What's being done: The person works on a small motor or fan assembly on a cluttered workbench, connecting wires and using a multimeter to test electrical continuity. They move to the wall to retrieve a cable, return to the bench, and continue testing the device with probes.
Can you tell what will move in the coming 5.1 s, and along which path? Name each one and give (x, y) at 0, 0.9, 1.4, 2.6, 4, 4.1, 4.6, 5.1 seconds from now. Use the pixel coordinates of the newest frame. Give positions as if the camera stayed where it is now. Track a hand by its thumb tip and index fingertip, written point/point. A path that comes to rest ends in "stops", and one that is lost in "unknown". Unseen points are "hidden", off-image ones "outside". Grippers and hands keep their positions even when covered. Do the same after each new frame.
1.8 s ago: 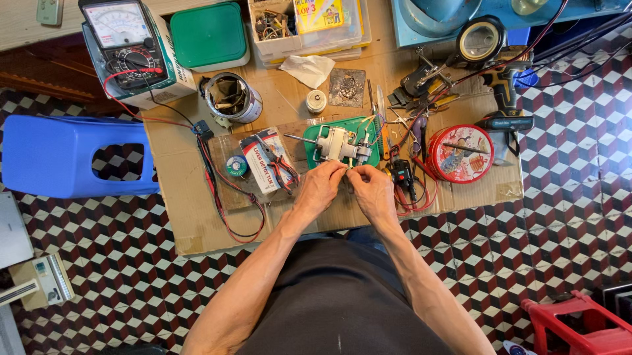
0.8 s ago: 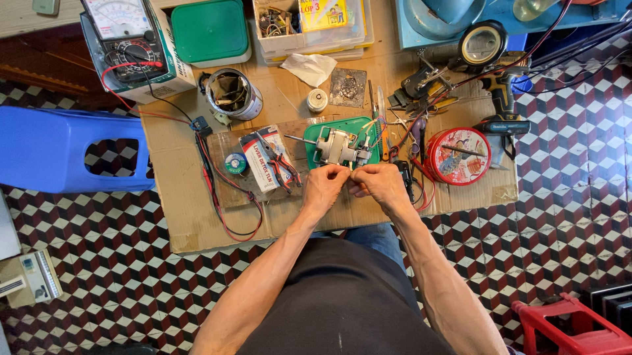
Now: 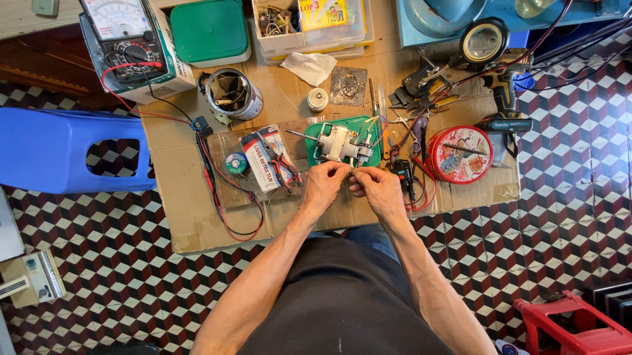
left hand: (346, 168)/(346, 169) (348, 165)/(351, 170) (350, 166)/(351, 173) (353, 161)/(357, 160) stops
right hand: (359, 172)/(352, 172) (356, 175)/(357, 178) (357, 177)/(362, 169) (363, 162)/(364, 160) (361, 172)/(360, 167) (360, 171)/(359, 165) (360, 170)/(357, 168) (361, 170)/(356, 171)

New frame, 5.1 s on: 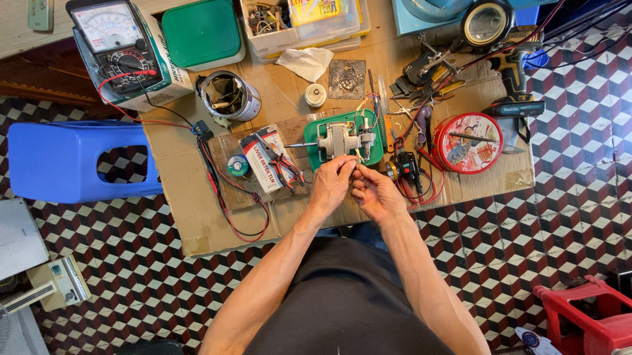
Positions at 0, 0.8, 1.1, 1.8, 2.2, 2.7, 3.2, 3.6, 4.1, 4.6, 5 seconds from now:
small silver fan motor with lead wires: (339, 139) (349, 138) (351, 139) (355, 141) (350, 141) (348, 141) (346, 140) (347, 141) (346, 142) stops
left hand: (351, 162)/(355, 157) (358, 160)/(355, 159) (356, 160)/(354, 159) (358, 174)/(353, 161) (360, 172)/(356, 162) (358, 167)/(357, 166) (353, 164)/(352, 162) (354, 166)/(352, 162) (355, 170)/(353, 165) stops
right hand: (364, 166)/(359, 167) (363, 168)/(358, 167) (356, 175)/(353, 177) (373, 163)/(364, 159) (370, 162)/(363, 166) (369, 161)/(365, 165) (384, 151)/(380, 153) (369, 164)/(363, 163) (366, 168)/(360, 169) (376, 175)/(372, 178) (369, 164)/(365, 168)

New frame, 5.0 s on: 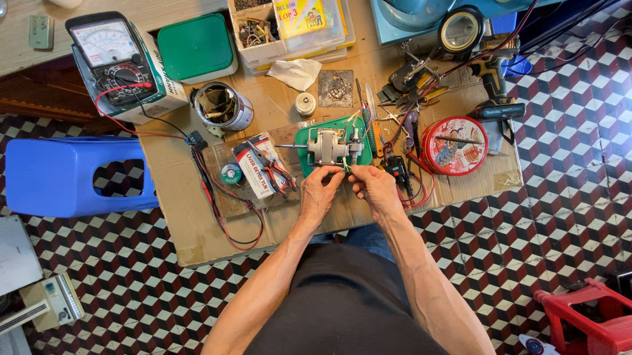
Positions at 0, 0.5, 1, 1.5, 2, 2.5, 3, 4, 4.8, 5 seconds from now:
small silver fan motor with lead wires: (328, 147) (326, 154) (319, 10) stops
left hand: (342, 174)/(340, 170) (336, 182)/(335, 178) (300, 183)/(313, 189) (396, 175)/(452, 163) (512, 249)/(494, 273) outside outside outside unknown
right hand: (356, 167)/(352, 171) (366, 165)/(366, 166) (390, 195)/(392, 169) (427, 180)/(443, 144) (573, 335)/(512, 305) outside outside outside outside unknown

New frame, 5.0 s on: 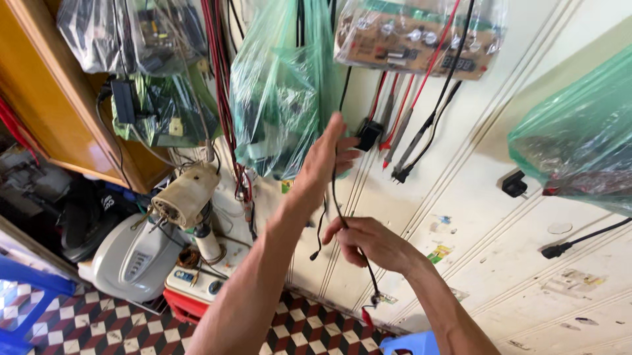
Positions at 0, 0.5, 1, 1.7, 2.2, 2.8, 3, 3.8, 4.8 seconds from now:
black power cable with alligator clips: (334, 187) (331, 201) (506, 138) outside hidden hidden hidden hidden hidden
left hand: (332, 123)/(345, 129) (293, 15)/outside (494, 173)/(499, 108) outside unknown
right hand: (339, 232)/(329, 243) (387, 176)/(367, 176) outside outside unknown

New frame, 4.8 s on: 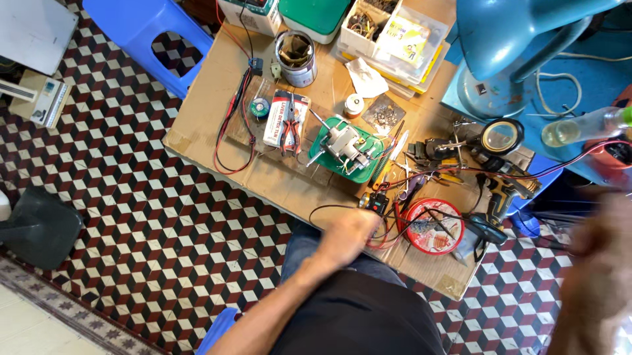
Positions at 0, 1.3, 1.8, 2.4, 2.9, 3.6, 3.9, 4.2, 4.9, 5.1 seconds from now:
black power cable with alligator clips: (395, 237) (334, 226) (317, 204) stops
left hand: (377, 222)/(368, 231) (324, 174)/(331, 181) (334, 167)/(335, 164) (331, 157)/(330, 163) stops
right hand: (581, 212)/(566, 206) (345, 187)/(340, 187) (338, 181)/(330, 177) (326, 178)/(326, 182) (325, 176)/(327, 179) (328, 171)/(329, 176) stops

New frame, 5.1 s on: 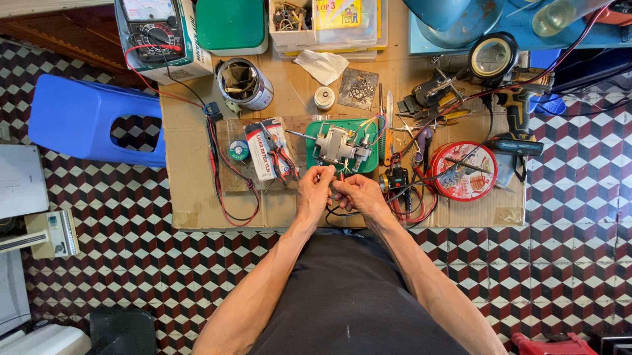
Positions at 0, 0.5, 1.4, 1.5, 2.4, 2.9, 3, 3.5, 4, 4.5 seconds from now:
black power cable with alligator clips: (343, 214) (344, 220) (368, 199) (369, 199) (347, 205) stops
left hand: (332, 168)/(332, 173) (327, 188)/(325, 183) (340, 175)/(336, 169) (341, 172)/(339, 171) (340, 170)/(336, 165) (341, 169)/(339, 165) (341, 169)/(338, 166) (336, 169)/(334, 166) (326, 159)/(325, 156) (347, 184)/(342, 170)
right hand: (336, 183)/(341, 187) (338, 188)/(345, 186) (329, 211)/(332, 204) (327, 211)/(330, 206) (350, 174)/(344, 169) (349, 173)/(344, 173) (349, 173)/(345, 173) (349, 171)/(351, 173) (346, 172)/(345, 176) (355, 172)/(349, 175)

